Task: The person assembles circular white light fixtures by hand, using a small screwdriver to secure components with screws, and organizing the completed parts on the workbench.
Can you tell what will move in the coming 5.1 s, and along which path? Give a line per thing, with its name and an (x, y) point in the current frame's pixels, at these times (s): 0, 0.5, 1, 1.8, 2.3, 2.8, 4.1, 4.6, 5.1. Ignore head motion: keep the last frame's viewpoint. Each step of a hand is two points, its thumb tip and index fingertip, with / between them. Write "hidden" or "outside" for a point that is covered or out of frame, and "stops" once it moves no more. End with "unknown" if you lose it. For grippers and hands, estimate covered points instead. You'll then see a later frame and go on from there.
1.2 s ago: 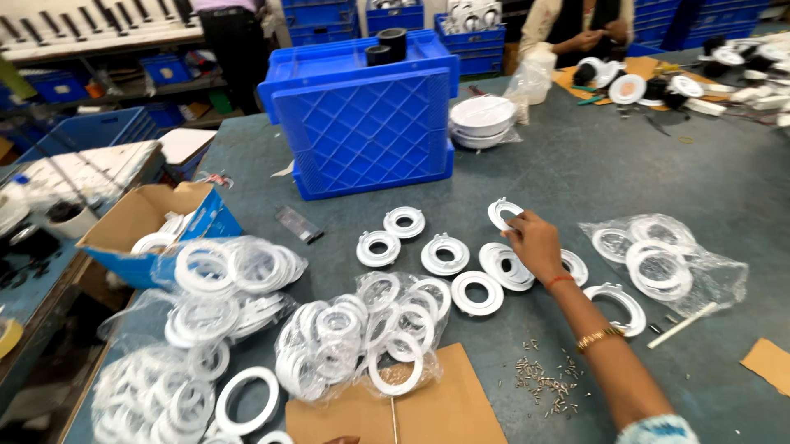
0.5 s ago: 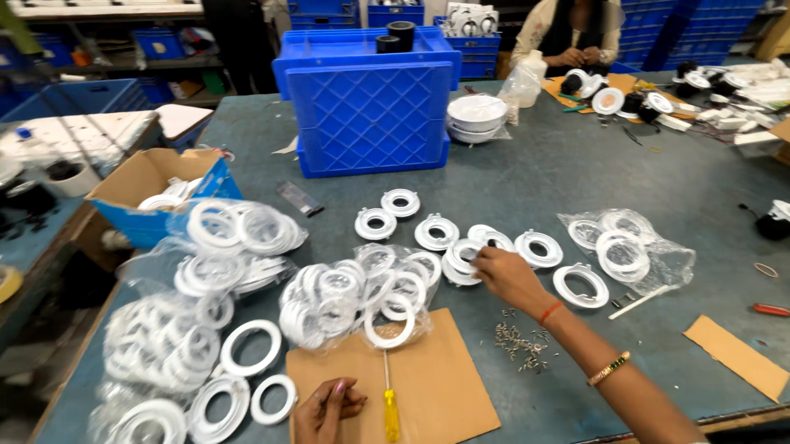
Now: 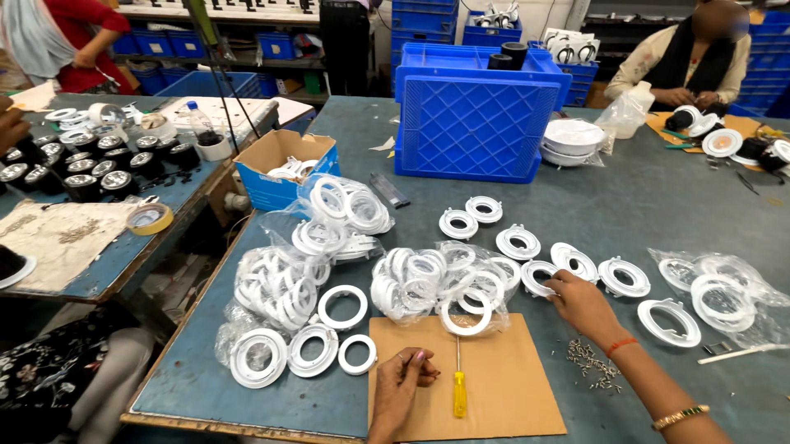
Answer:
yellow-handled screwdriver: (459, 377) (459, 377) (472, 371) (506, 364) (513, 358) (511, 368) (524, 365) (535, 366) (554, 352)
white plastic ring with tabs: (465, 311) (465, 311) (465, 311) (460, 304) (462, 291) (429, 373) (440, 387) (441, 385) (443, 378)
left hand: (421, 354)/(432, 357) (415, 354)/(426, 356) (411, 357)/(423, 359) (470, 317)/(457, 316) (468, 289)/(466, 295) (414, 361)/(422, 370) (458, 411)/(438, 348) (454, 412)/(430, 342) (462, 407)/(437, 338)
right hand: (549, 297)/(545, 285) (471, 377)/(473, 362) (477, 392)/(481, 378) (521, 371)/(514, 369) (528, 363)/(519, 362) (525, 371)/(524, 368) (522, 358)/(525, 357) (533, 355)/(535, 350) (550, 368)/(558, 341)

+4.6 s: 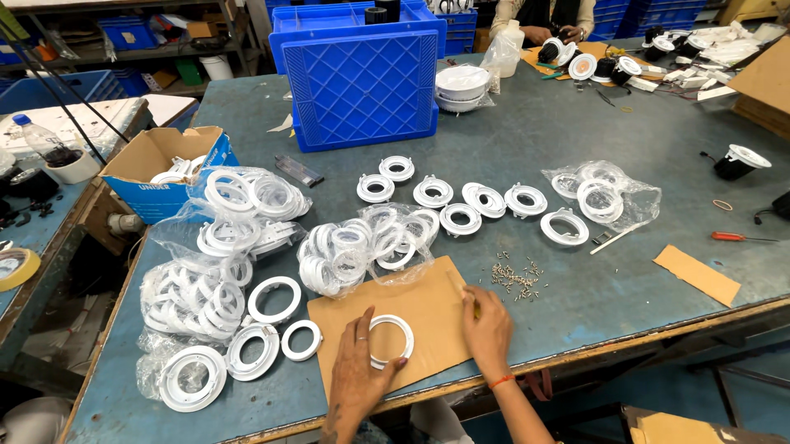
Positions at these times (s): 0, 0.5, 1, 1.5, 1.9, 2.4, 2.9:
yellow-handled screwdriver: (472, 302) (485, 286) (472, 314) (486, 287) (458, 302) (457, 305) (460, 309)
left hand: (403, 362)/(369, 304) (410, 355)/(375, 299) (409, 356)/(378, 303) (414, 355)/(369, 294) (399, 355)/(374, 295) (362, 320)/(359, 302) (340, 271)/(331, 256)
right hand: (465, 292)/(466, 288) (481, 300)/(484, 274) (480, 326)/(471, 303) (487, 300)/(487, 279) (468, 317)/(458, 295) (463, 315)/(459, 299) (461, 315)/(459, 300)

